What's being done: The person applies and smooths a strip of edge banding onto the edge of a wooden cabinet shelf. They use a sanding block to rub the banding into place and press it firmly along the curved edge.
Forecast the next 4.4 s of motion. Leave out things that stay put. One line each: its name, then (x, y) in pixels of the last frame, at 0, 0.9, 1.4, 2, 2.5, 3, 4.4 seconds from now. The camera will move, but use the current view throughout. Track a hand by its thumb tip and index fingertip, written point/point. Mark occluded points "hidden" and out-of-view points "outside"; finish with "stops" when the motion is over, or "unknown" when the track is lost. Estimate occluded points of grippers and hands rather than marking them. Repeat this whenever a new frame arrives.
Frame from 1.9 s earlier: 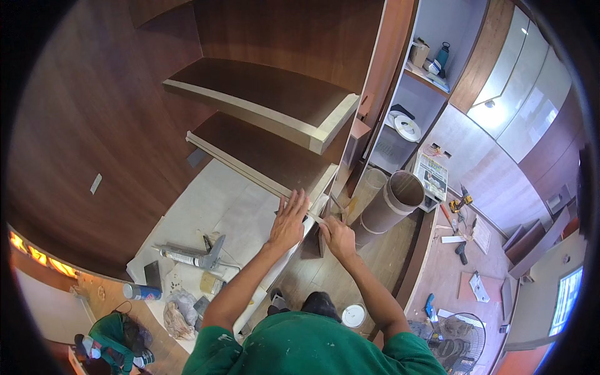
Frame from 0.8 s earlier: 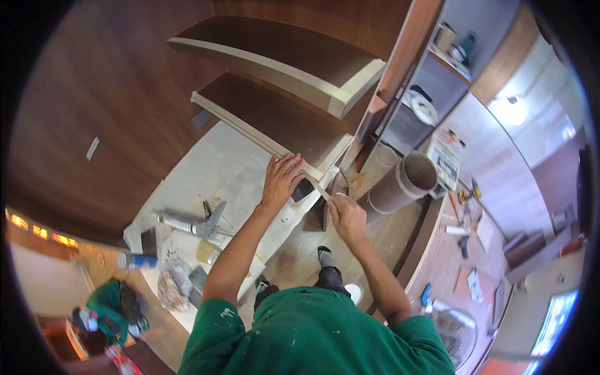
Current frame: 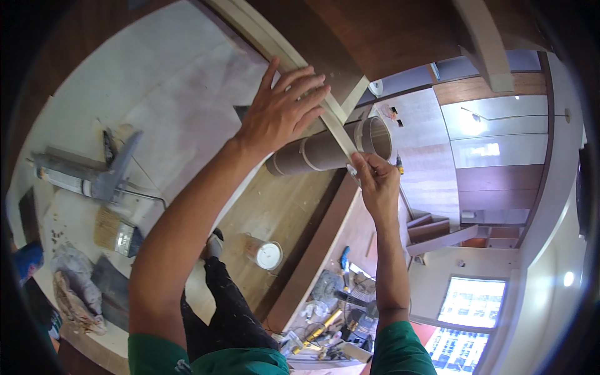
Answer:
roll of cream masking tape: (355, 172) (355, 172) (355, 172) (361, 163) (346, 151) (336, 141) (338, 148)
stained dark metal scraper plate: (246, 114) (246, 114) (246, 114) (246, 114) (246, 114) (246, 114) (263, 127)
left hand: (320, 112)/(326, 89) (328, 115)/(329, 87) (329, 115)/(330, 89) (322, 127)/(334, 106) (314, 129)/(326, 118) (300, 137)/(316, 112) (271, 143)/(266, 107)
right hand: (355, 156)/(353, 162) (356, 152)/(354, 156) (356, 152)/(355, 157) (350, 150)/(350, 154) (338, 147)/(336, 148) (327, 143)/(324, 142) (332, 141)/(331, 140)

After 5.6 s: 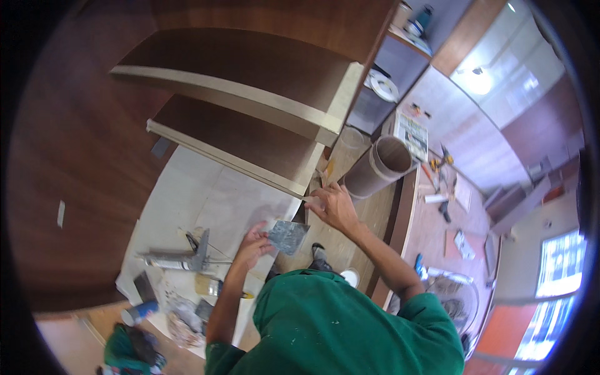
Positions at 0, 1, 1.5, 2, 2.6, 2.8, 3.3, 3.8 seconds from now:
roll of cream masking tape: (326, 198) (318, 185) (323, 188) (322, 191) (318, 193) stops
stained dark metal scraper plate: (287, 236) (255, 224) (276, 184) (281, 181) (284, 184) stops
left hand: (268, 241)/(266, 225) (251, 238)/(248, 233) (270, 193)/(267, 185) (274, 189)/(269, 179) (285, 191)/(284, 179) stops
right hand: (310, 205)/(314, 198) (300, 200)/(302, 195) (304, 197)/(306, 194) (296, 194)/(310, 191) (300, 197)/(305, 195) stops

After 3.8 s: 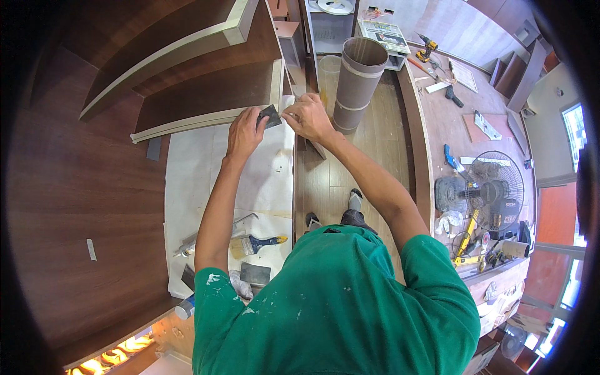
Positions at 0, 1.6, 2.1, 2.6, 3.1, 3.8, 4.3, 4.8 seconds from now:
roll of cream masking tape: (299, 111) (298, 113) (298, 107) (298, 109) (296, 118) (349, 201) (361, 207) (367, 165)
stained dark metal scraper plate: (268, 117) (269, 120) (270, 117) (270, 117) (271, 117) (267, 150) (288, 141) (268, 181)
left hand: (267, 117)/(260, 113) (268, 120)/(260, 115) (269, 117)/(261, 112) (270, 117)/(262, 114) (270, 118)/(262, 113) (268, 149)/(259, 127) (290, 144)/(271, 116) (265, 180)/(242, 179)
right hand: (285, 118)/(287, 115) (283, 122)/(287, 119) (282, 118)/(284, 114) (282, 118)/(286, 118) (279, 126)/(282, 127) (350, 197)/(352, 177) (362, 199)/(371, 178) (366, 159)/(361, 132)

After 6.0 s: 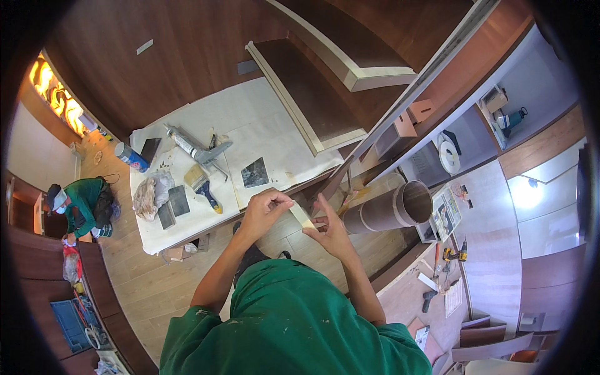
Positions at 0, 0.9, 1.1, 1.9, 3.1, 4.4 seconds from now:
roll of cream masking tape: (312, 226) (333, 222) (312, 200) (297, 167) (298, 164) (300, 171)
left hand: (291, 204)/(290, 202) (248, 82)/(250, 83) (257, 71)/(259, 72) (252, 54)/(247, 57) stops
right hand: (305, 228)/(315, 197) (328, 216)/(341, 198) (307, 196)/(325, 181) (297, 164)/(310, 151) (295, 163)/(314, 152) (297, 169)/(315, 159)

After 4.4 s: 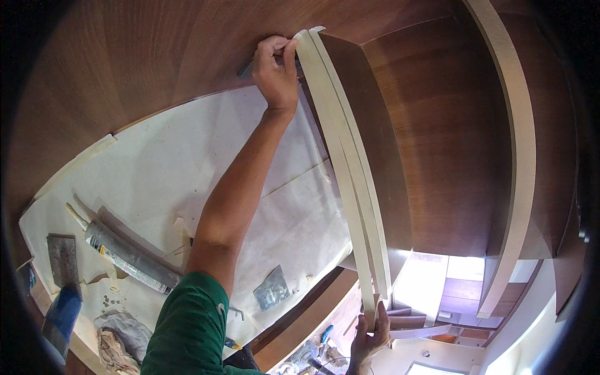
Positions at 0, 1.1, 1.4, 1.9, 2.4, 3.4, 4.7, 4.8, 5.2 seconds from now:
roll of cream masking tape: (368, 319) (371, 317) (374, 323) (393, 325) (396, 319) (380, 326) hidden hidden hidden
left hand: (295, 42)/(284, 41) (298, 42)/(275, 39) (293, 38)/(266, 38) (285, 25)/(260, 23) (253, 30)/(258, 9) (284, 6)/outside (278, 32)/(303, 2) stops
right hand: (363, 315)/(382, 304) (364, 312)/(384, 300) (360, 327)/(386, 311) (367, 337)/(378, 331) (379, 317)/(390, 316) (369, 322)/(375, 322) (381, 298)/(386, 294) stops

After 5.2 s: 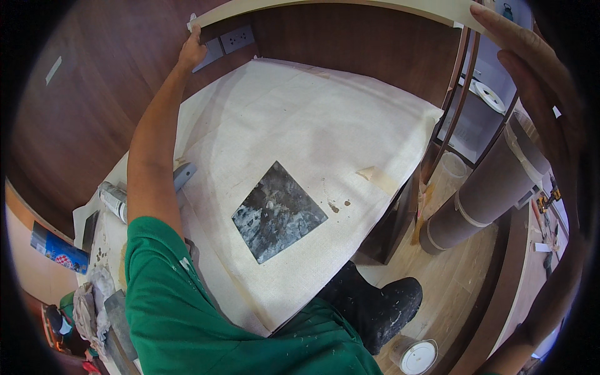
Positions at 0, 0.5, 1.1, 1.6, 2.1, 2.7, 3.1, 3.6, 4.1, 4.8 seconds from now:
roll of cream masking tape: hidden hidden (508, 34) hidden hidden (503, 37) (506, 45) (520, 45) (522, 39) (535, 44)
left hand: (202, 44)/(196, 24) (207, 44)/(201, 24) (203, 24)/(200, 27) (201, 25)/(200, 30) (201, 25)/(197, 28) (199, 25)/(191, 22) (214, 35)/(198, 16) (232, 37)/(216, 10) (224, 38)/(203, 15) (224, 42)/(203, 14)
right hand: (502, 58)/(472, 19) (509, 65)/(479, 21) (511, 66)/(480, 25) (515, 66)/(484, 24) (516, 68)/(484, 26) (500, 75)/(473, 31) (502, 76)/(473, 29) (515, 79)/(482, 26) (509, 88)/(467, 32) (524, 112)/(471, 45)

